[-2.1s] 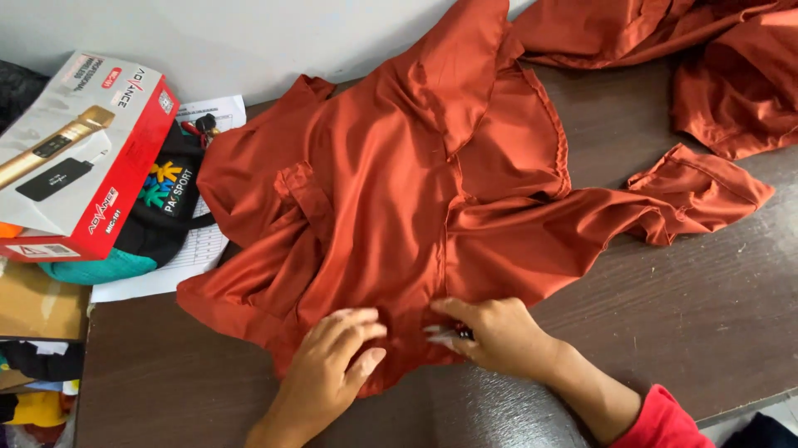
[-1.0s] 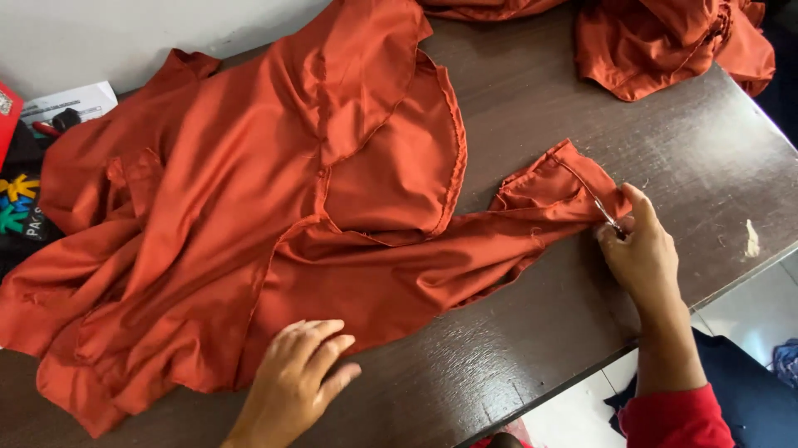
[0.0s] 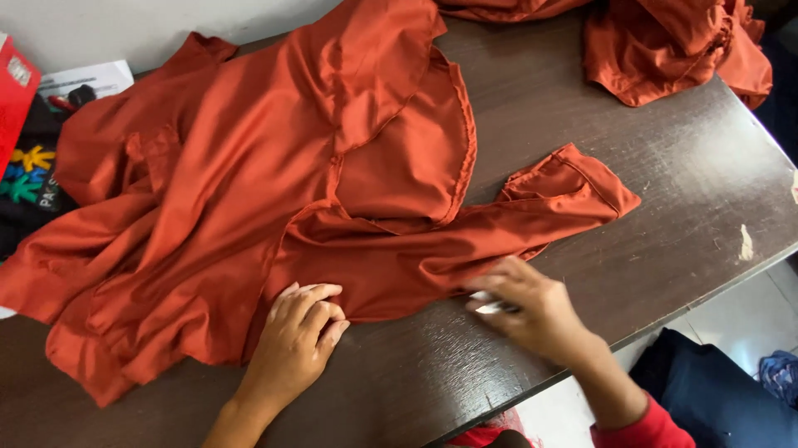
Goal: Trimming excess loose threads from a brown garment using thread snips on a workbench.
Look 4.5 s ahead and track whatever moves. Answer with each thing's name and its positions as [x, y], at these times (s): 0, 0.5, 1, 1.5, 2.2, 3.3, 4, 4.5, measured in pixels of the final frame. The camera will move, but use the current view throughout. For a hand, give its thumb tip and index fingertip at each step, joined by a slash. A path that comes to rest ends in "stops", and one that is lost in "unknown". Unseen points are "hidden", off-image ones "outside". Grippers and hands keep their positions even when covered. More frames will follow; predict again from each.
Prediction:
rust-brown satin shirt: [268, 193] [262, 194] [248, 153] [260, 161] [268, 175] [256, 170] [255, 171] [263, 168]
metal thread snips: [496, 306] [547, 271] [440, 327] [499, 290] [369, 264] [362, 277] [354, 284] [367, 267]
left hand: [344, 322]/[338, 321] [331, 315]/[328, 318] [189, 201]/[192, 201] [301, 342]/[305, 333] [295, 328]/[287, 329] [297, 269]/[306, 258] [320, 282]/[333, 270] [312, 271]/[317, 254]
right hand: [474, 311]/[465, 284] [510, 270]/[521, 278] [425, 338]/[410, 306] [498, 297]/[483, 281] [353, 277]/[357, 266] [339, 285]/[331, 272] [329, 293]/[320, 282] [340, 278]/[347, 285]

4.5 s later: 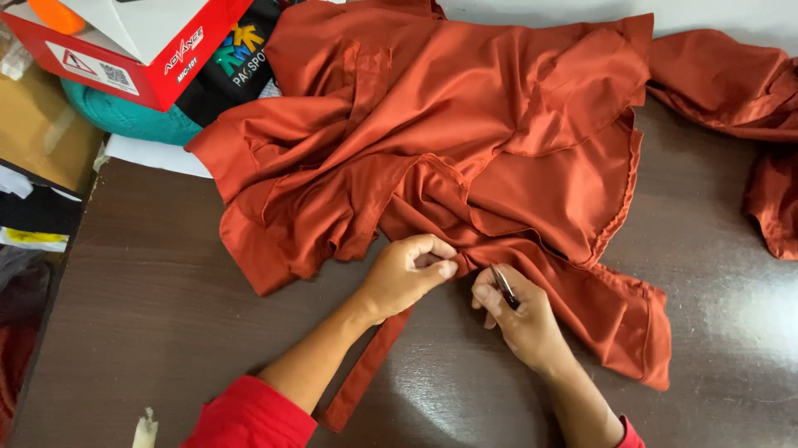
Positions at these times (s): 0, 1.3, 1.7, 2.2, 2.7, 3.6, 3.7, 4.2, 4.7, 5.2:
rust-brown satin shirt: [455, 149] [446, 137] [447, 138] [445, 141] [450, 138] [447, 136] [445, 134] [450, 132] [440, 135] [448, 121]
metal thread snips: [505, 287] [482, 208] [474, 234] [467, 236] [476, 238] [476, 234] [483, 236] [452, 365] [479, 259] [503, 161]
left hand: [454, 266]/[459, 250] [434, 236]/[434, 222] [433, 229]/[431, 215] [436, 231]/[437, 217] [438, 236]/[441, 222] [436, 248]/[444, 223] [433, 243]/[444, 216] [423, 233]/[438, 212] [427, 231]/[437, 208] [439, 241]/[438, 199]
right hand: [475, 284]/[473, 293] [450, 215]/[446, 219] [475, 240]/[455, 244] [449, 244]/[465, 229] [439, 244]/[455, 214] [442, 225]/[437, 219] [449, 249]/[444, 244] [476, 339]/[434, 303] outside [494, 154]/[491, 132]

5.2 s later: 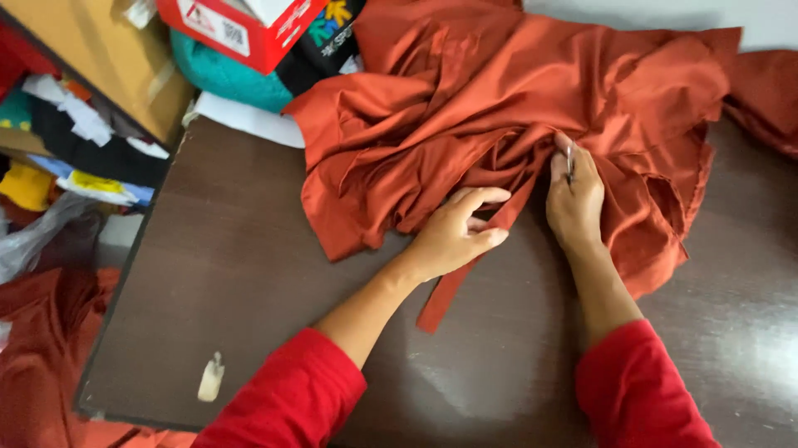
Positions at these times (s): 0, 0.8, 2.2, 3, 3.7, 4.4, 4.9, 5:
rust-brown satin shirt: [524, 118] [531, 120] [545, 116] [546, 115] stops
metal thread snips: [570, 164] [533, 263] [542, 266] [543, 263] [541, 263] [591, 269] [550, 277] [554, 280]
left hand: [503, 234]/[506, 194] [495, 220]/[508, 191] [507, 234]/[506, 238] [515, 247]/[513, 246] [519, 248]/[517, 239] [517, 252]/[517, 245] [525, 259]/[526, 257] [522, 257]/[523, 254]
right hand: [561, 157]/[561, 135] [496, 261]/[497, 262] [533, 273]/[529, 259] [528, 261]/[532, 253] [526, 260]/[533, 251] [551, 254]/[557, 245] [541, 277]/[535, 268] [545, 277]/[537, 275]

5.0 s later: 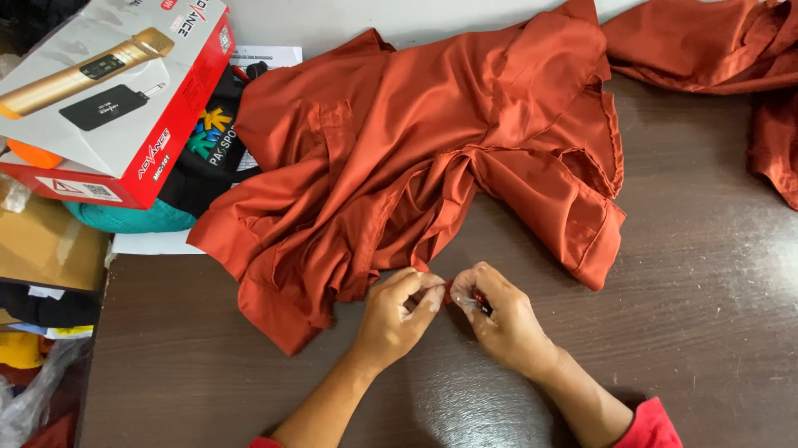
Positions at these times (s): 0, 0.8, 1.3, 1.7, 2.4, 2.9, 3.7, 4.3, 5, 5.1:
rust-brown satin shirt: [421, 147] [416, 149] [415, 149] [415, 154] [417, 155] [424, 173] [429, 166] [425, 163] [432, 165] [433, 166]
metal thread snips: [480, 301] [473, 289] [495, 289] [503, 281] [517, 266] [735, 237] [568, 243] [528, 279] [485, 319] [483, 320]
left hand: [439, 290]/[443, 285] [434, 283]/[441, 279] [435, 291]/[440, 280] [402, 274]/[396, 286] [408, 295]/[426, 307] [339, 263]/[355, 248] [417, 274]/[412, 243] [413, 274]/[410, 243] [410, 275]/[411, 252] [410, 276]/[411, 251]
right hand: [473, 299]/[460, 302] [457, 295]/[458, 277] [460, 284]/[456, 292] [445, 398]/[416, 384] [491, 273]/[492, 277] [704, 246]/[705, 226] [539, 236]/[536, 233] [618, 148]/[609, 132] [484, 328]/[477, 282] [487, 326]/[476, 281]

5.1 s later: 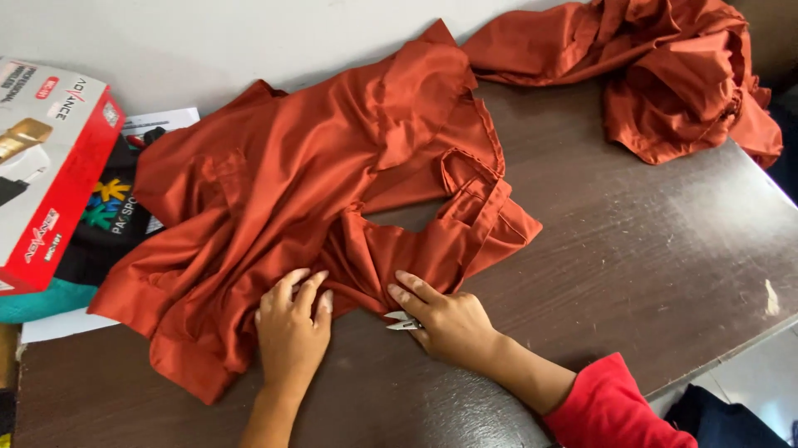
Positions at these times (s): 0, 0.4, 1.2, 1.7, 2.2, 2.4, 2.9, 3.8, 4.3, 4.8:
rust-brown satin shirt: [327, 193] [341, 204] [374, 193] [349, 216] [350, 210] [347, 208] [350, 209] [346, 203] [360, 194] [367, 190]
metal thread snips: [405, 321] [475, 229] [451, 241] [362, 348] [414, 298] [418, 295] [428, 288] [436, 279] [454, 265] [458, 258]
left hand: [327, 297]/[323, 274] [276, 314]/[287, 299] [165, 322]/[153, 307] [334, 376]/[340, 402] [334, 365]/[345, 351] [372, 398]/[354, 370] outside [212, 319]/[223, 336] [271, 251]/[274, 258] [272, 243]/[282, 239]
right hand: [411, 326]/[391, 287] [487, 240]/[479, 216] [447, 241]/[446, 231] [342, 376]/[354, 316] [398, 321]/[399, 320] [408, 326]/[428, 327] [417, 308]/[435, 317] [423, 295]/[432, 297] [439, 266]/[442, 275] [437, 264]/[438, 268]

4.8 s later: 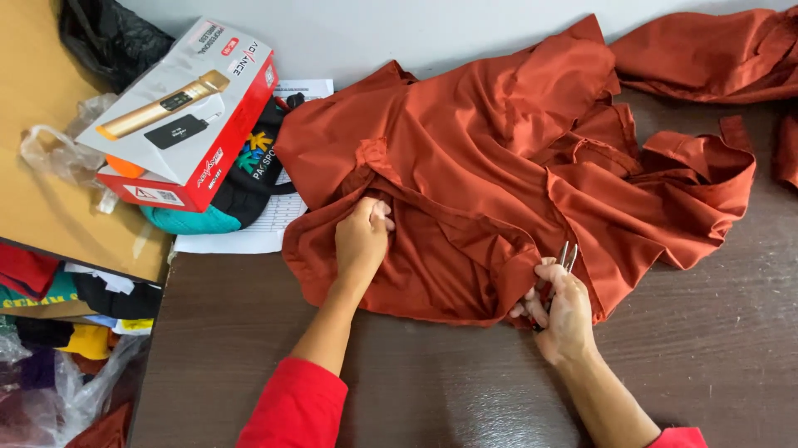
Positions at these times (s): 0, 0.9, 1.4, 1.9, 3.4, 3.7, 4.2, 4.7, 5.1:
rust-brown satin shirt: [480, 180] [480, 184] [481, 179] [480, 182] [459, 185] [465, 182] [472, 178] [455, 181] [447, 180]
metal thread snips: [561, 270] [564, 271] [566, 266] [559, 269] [525, 277] [477, 272] [488, 268] [438, 289] [422, 290]
left hand: [378, 213]/[387, 212] [369, 332]/[380, 339] [459, 230]/[468, 229] outside [321, 257]/[314, 242] [363, 286]/[366, 278] [401, 321]/[405, 310] [349, 266]/[348, 252] [348, 275]/[361, 264]
right hand: [536, 271]/[536, 275] [539, 271]/[537, 280] [537, 269]/[536, 276] [536, 273]/[535, 276] [503, 253]/[491, 252] [460, 260]/[453, 253] [468, 259]/[462, 262] [406, 273]/[398, 273] [393, 279]/[392, 268]

